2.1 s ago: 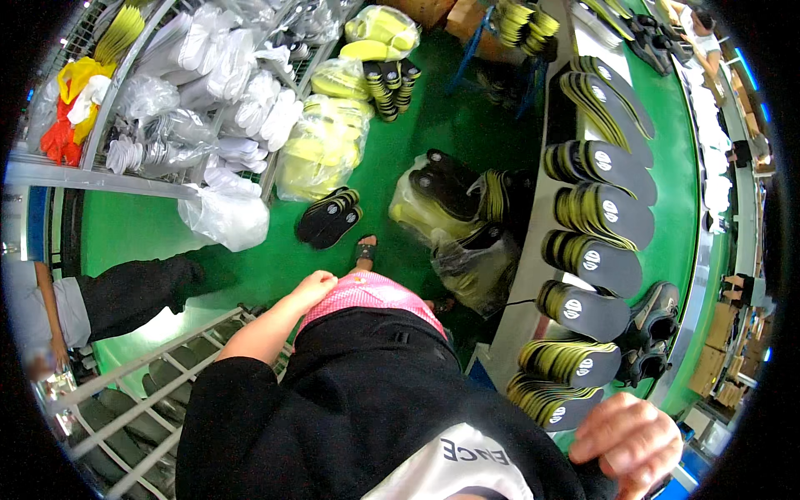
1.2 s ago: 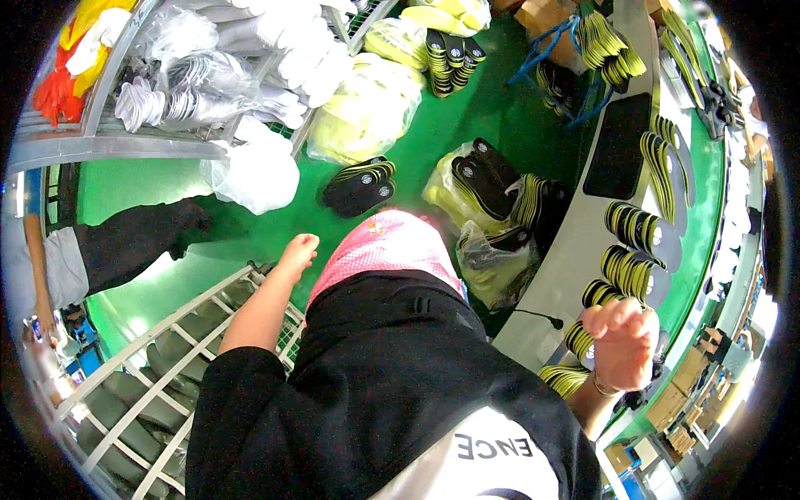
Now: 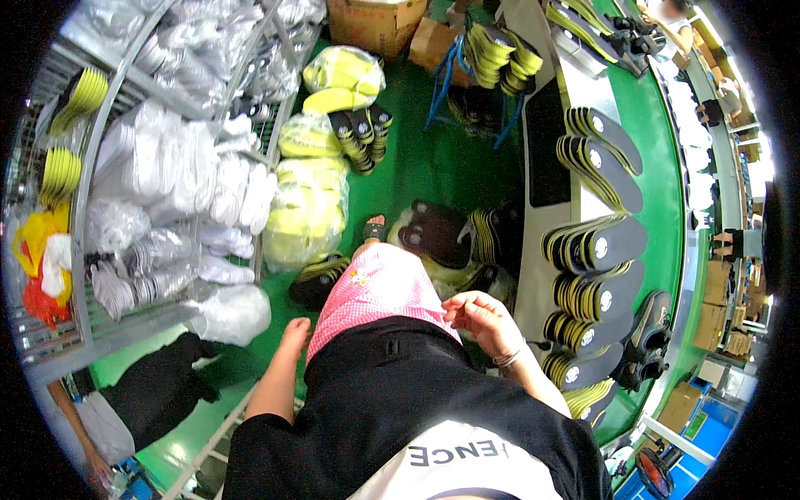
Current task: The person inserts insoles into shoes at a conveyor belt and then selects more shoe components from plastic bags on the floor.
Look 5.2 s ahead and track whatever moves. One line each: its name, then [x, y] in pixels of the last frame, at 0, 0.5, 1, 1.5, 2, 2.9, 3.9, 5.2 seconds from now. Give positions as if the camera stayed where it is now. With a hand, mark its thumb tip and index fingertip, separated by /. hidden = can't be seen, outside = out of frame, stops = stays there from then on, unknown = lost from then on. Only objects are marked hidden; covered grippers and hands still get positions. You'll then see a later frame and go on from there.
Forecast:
black-framed glasses: hidden hidden hidden hidden hidden hidden [615, 14] [648, 114]
left hand: [308, 319]/[309, 321] [293, 245]/[289, 247] [337, 126]/[335, 137] [422, 64]/[417, 79] outside [542, 8]/[542, 13] outside/[610, 0] [647, 100]/[644, 103]
right hand: [471, 305]/[456, 301] [460, 155]/[451, 160] [483, 119]/[478, 118] [588, 102]/[588, 100] [579, 149]/[592, 153] [575, 132]/[587, 140] [606, 103]/[614, 112] unknown

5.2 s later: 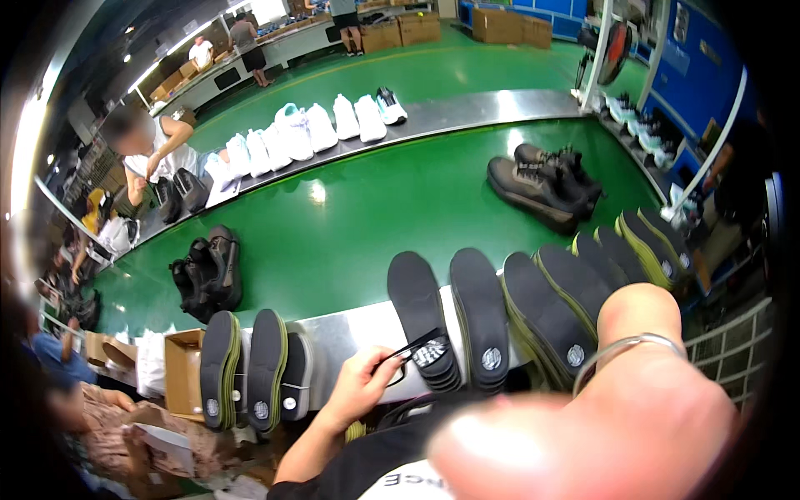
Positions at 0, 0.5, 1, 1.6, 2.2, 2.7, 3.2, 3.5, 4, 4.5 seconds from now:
black-framed glasses: [412, 352] [409, 357] [407, 373] [367, 313] [400, 363] [420, 369] [549, 418] [503, 456] hidden hidden
left hand: [394, 359]/[393, 356] [392, 368]/[392, 370] [378, 381]/[379, 381] [359, 332]/[366, 324] [375, 343]/[409, 363] [350, 366]/[363, 368] outside/[391, 466] outside unknown

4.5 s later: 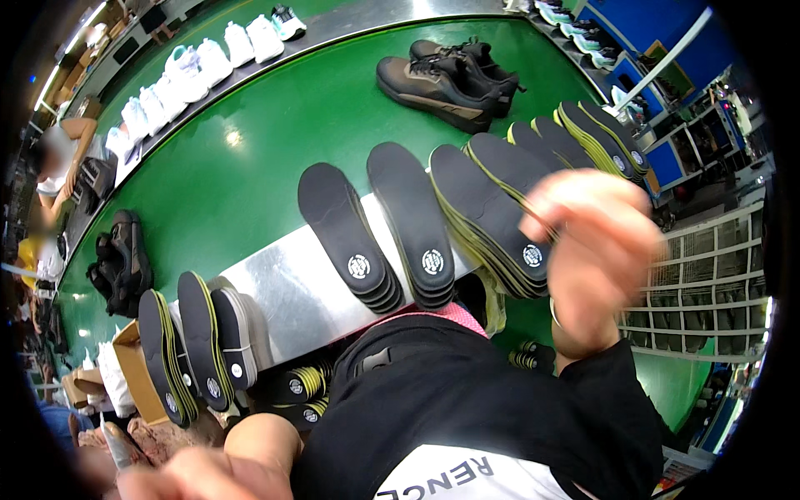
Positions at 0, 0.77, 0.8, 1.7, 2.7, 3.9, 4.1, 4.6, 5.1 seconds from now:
stack of black and yellow insoles: [346, 235] [340, 229] [340, 227] [506, 171] [488, 173] stops
stack of black and yellow insoles: [410, 222] [403, 221] [402, 217] [551, 191] stops
brown and black sneaker: [435, 94] [435, 94] [435, 94] [435, 94] [321, 211] [325, 229] [331, 223] [335, 224] [278, 201]
black insole with yellow underside: hidden hidden hidden hidden hidden hidden hidden [494, 170] [321, 192]
right hand: [551, 266]/[564, 212] [414, 252]/[409, 245] [423, 248]/[415, 241] [549, 143]/[546, 125] [366, 274]/[372, 258] [328, 191]/[329, 197] [330, 197]/[333, 200] [483, 225]/[494, 206] [413, 275]/[397, 255]

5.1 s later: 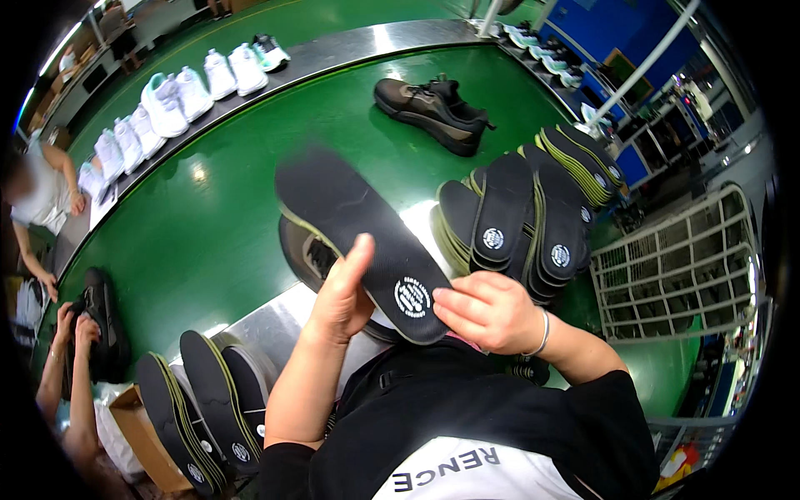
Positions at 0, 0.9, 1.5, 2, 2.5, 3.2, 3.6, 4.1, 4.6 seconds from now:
brown and black sneaker: [312, 256] [334, 273] [348, 273] [342, 274] [344, 274] [346, 274] [344, 276] [352, 273] [287, 290]
brown and black sneaker: [431, 114] [431, 114] [431, 114] [431, 114] [431, 114] [431, 114] [431, 114] [431, 114] [410, 124]
black insole with yellow underside: [362, 244] [423, 258] [412, 302] [416, 282] [379, 283] [377, 282] [385, 290] [392, 294] [310, 327]
left hand: [360, 240]/[388, 229] [359, 276]/[335, 243] [338, 238]/[334, 245] [338, 243]/[336, 249] [340, 244]/[338, 248] [339, 246]/[338, 248] [339, 248]/[336, 250] [332, 281]/[334, 261] [266, 313]/[266, 292]
right hand: [465, 315]/[452, 299] [466, 296]/[474, 280] [380, 295]/[389, 289] [462, 307]/[467, 286] [392, 293]/[394, 289] [403, 298]/[399, 292] [423, 311]/[421, 304] [395, 288]/[391, 275] [461, 145]/[457, 134]

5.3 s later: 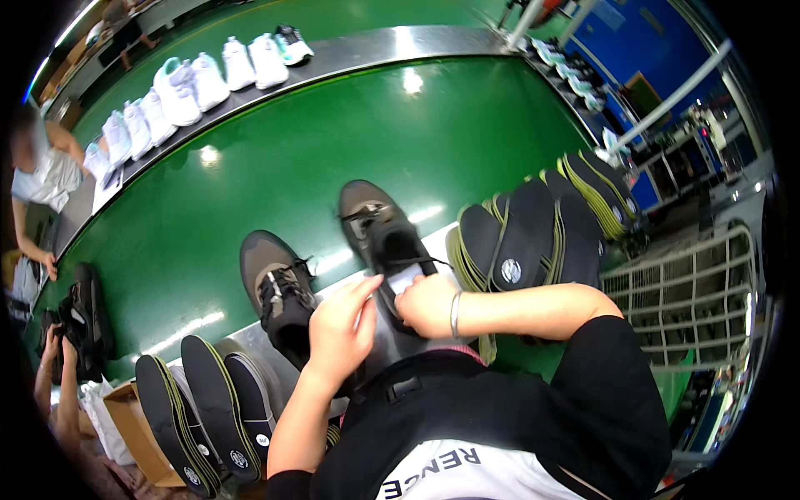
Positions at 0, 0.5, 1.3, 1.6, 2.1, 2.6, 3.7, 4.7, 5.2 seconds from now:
brown and black sneaker: [390, 250] [436, 309] [436, 309] [436, 309] [436, 309] [368, 295] stops
black insole with yellow underside: hidden hidden [516, 202] [400, 280] [444, 302] [506, 349] [405, 310] [419, 316] [429, 317]
left hand: [370, 308]/[372, 283] [400, 326]/[403, 313] [400, 289]/[401, 253] [444, 309]/[438, 284] [448, 317]/[420, 268] [383, 283]/[373, 263] [372, 268]/[369, 262] [372, 268]/[369, 262] [387, 266]/[378, 261]
right hand: [414, 314]/[415, 305] [515, 294]/[520, 276] [530, 304]/[547, 257] [444, 354]/[466, 305] [478, 330]/[480, 331] [502, 361]/[487, 357] [424, 322]/[426, 316] [444, 352]/[443, 333] [396, 301]/[391, 297]

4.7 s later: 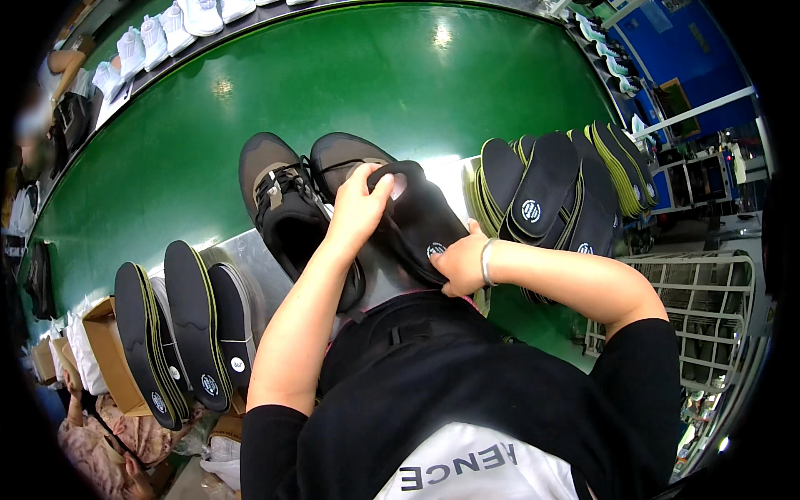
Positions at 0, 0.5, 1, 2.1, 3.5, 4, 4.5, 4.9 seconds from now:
brown and black sneaker: [388, 210] [386, 204] [382, 204] [293, 220] [155, 175] hidden hidden hidden
left hand: [389, 178]/[385, 173] [405, 178]/[395, 173] [400, 183]/[391, 174] [370, 212]/[326, 204] [366, 254]/[346, 217] [474, 322]/[473, 313] [482, 326]/[475, 320] [506, 338]/[499, 331]
right hand: [449, 288]/[450, 268] [406, 224]/[401, 220] [389, 214]/[389, 208] [395, 284]/[394, 259] [472, 324]/[469, 324] [471, 388]/[464, 390] [414, 423]/[410, 424] [455, 423]/[449, 423]

